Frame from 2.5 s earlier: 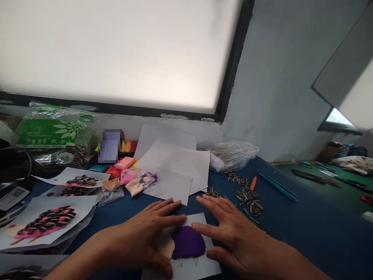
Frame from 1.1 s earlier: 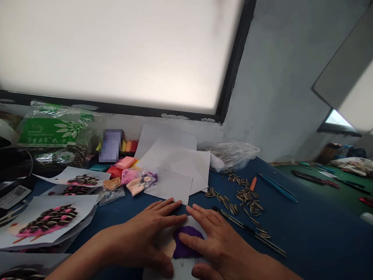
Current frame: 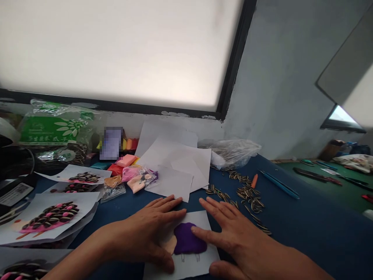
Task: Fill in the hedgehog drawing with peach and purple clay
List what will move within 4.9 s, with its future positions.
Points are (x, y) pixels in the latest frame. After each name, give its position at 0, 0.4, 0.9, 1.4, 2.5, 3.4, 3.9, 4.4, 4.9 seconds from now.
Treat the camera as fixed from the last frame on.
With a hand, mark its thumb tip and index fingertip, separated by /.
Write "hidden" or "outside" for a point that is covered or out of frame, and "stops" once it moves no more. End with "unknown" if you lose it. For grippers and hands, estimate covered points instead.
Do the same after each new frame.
paper with clay hedgehog drawing: (181, 247) (181, 247) (181, 247) (181, 247) (180, 239) stops
left hand: (174, 273)/(187, 210) (171, 273)/(190, 214) (173, 278)/(189, 215) (174, 272)/(190, 214) (174, 264)/(187, 209) stops
right hand: (210, 276)/(190, 232) outside/(190, 252) (201, 252)/(199, 251) (201, 251)/(197, 254) (193, 261)/(182, 241) (204, 265)/(187, 243) (199, 277)/(181, 247) (198, 239)/(194, 241) (199, 232)/(193, 235)

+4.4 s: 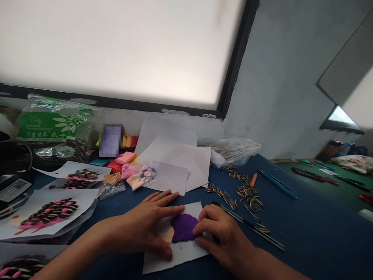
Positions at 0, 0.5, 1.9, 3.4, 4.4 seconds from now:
right hand: (198, 236)/(194, 238) (198, 229)/(192, 232) (203, 227)/(188, 223) (198, 229)/(182, 221) (194, 252)/(176, 235)

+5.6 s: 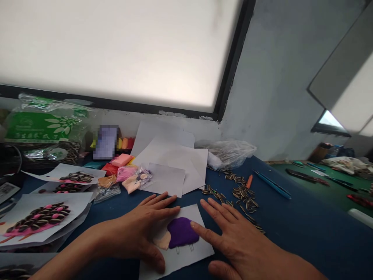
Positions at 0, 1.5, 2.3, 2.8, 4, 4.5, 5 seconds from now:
left hand: (164, 272)/(179, 208) (168, 275)/(181, 207) (165, 273)/(183, 204) (167, 272)/(183, 205) (165, 270)/(181, 208) (165, 270)/(177, 205) (156, 261)/(177, 200)
right hand: (205, 271)/(189, 228) (181, 238)/(187, 209) (172, 246)/(177, 210) (172, 234)/(179, 207) (194, 239)/(196, 198) (199, 204)/(192, 198) (200, 209)/(196, 212)

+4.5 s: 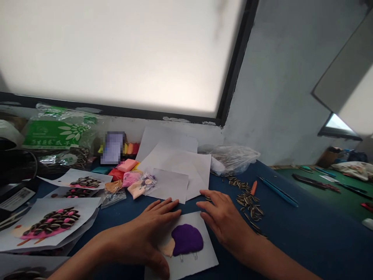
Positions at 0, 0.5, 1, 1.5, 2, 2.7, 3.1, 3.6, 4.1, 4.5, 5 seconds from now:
left hand: (168, 279)/(180, 211) (160, 269)/(180, 207) (173, 218)/(173, 226) (170, 223)/(171, 231) (179, 273)/(193, 222) (184, 279)/(195, 214) (184, 274)/(191, 212) outside/(189, 213) outside/(190, 213) outside/(191, 216) outside/(191, 218)
right hand: (202, 211)/(195, 204) (203, 215)/(199, 219) (201, 222)/(200, 229) (199, 225)/(187, 229) (196, 234)/(182, 230) (197, 235)/(181, 230) (192, 238)/(177, 229) (200, 228)/(186, 223) (199, 238)/(185, 227) (199, 235)/(186, 224) (198, 238)/(187, 231)

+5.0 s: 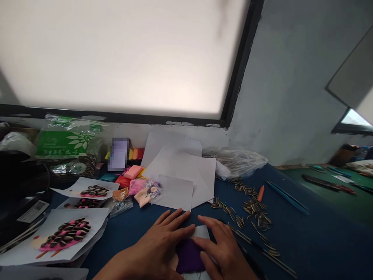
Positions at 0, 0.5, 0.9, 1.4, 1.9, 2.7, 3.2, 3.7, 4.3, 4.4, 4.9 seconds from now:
left hand: outside/(197, 226) outside/(196, 226) outside/(197, 224) outside/(199, 226) outside/(195, 223) outside/(190, 219) outside/(192, 220) outside/(193, 218) outside/(188, 215) outside/(189, 215) outside/(192, 219)
right hand: (204, 249)/(193, 240) (202, 248)/(192, 239) (198, 250)/(193, 238) (210, 243)/(196, 232) (214, 249)/(195, 237) (191, 270)/(186, 242) (195, 252)/(186, 237) (196, 241)/(180, 237) (201, 237)/(181, 231) (204, 234)/(186, 228) (208, 242)/(191, 229)

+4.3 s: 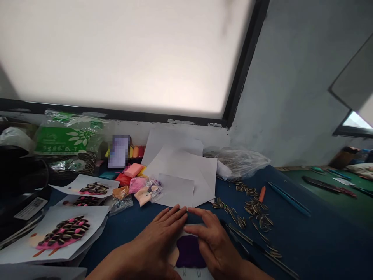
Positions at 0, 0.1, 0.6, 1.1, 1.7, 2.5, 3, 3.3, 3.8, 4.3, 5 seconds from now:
paper with clay hedgehog drawing: (185, 256) (185, 256) (185, 257) (185, 247) (189, 248) (191, 247) (194, 251) stops
clear wrapper with purple clay: (154, 187) (154, 187) (154, 187) (154, 187) (154, 187) (154, 187) (154, 184) (159, 188) (166, 194) (168, 200) (184, 208)
small blank white paper: (175, 192) (175, 192) (175, 192) (175, 192) (175, 192) (175, 192) (175, 192) (178, 196) stops
left hand: outside/(189, 215) outside/(190, 215) outside/(193, 219) outside/(194, 218) outside/(193, 216) (194, 248)/(191, 211) (143, 207)/(157, 186) (149, 211)/(166, 192) (156, 203)/(168, 201) (149, 198)/(158, 202) (157, 201)/(171, 189)
right hand: (202, 238)/(183, 231) (205, 235)/(187, 228) (209, 243)/(192, 230) (207, 244)/(194, 229) (192, 261)/(189, 236) (194, 252)/(192, 235) (206, 233)/(197, 220) (204, 236)/(197, 225) (204, 235)/(197, 224) (186, 211)/(178, 207) (195, 199)/(190, 211)

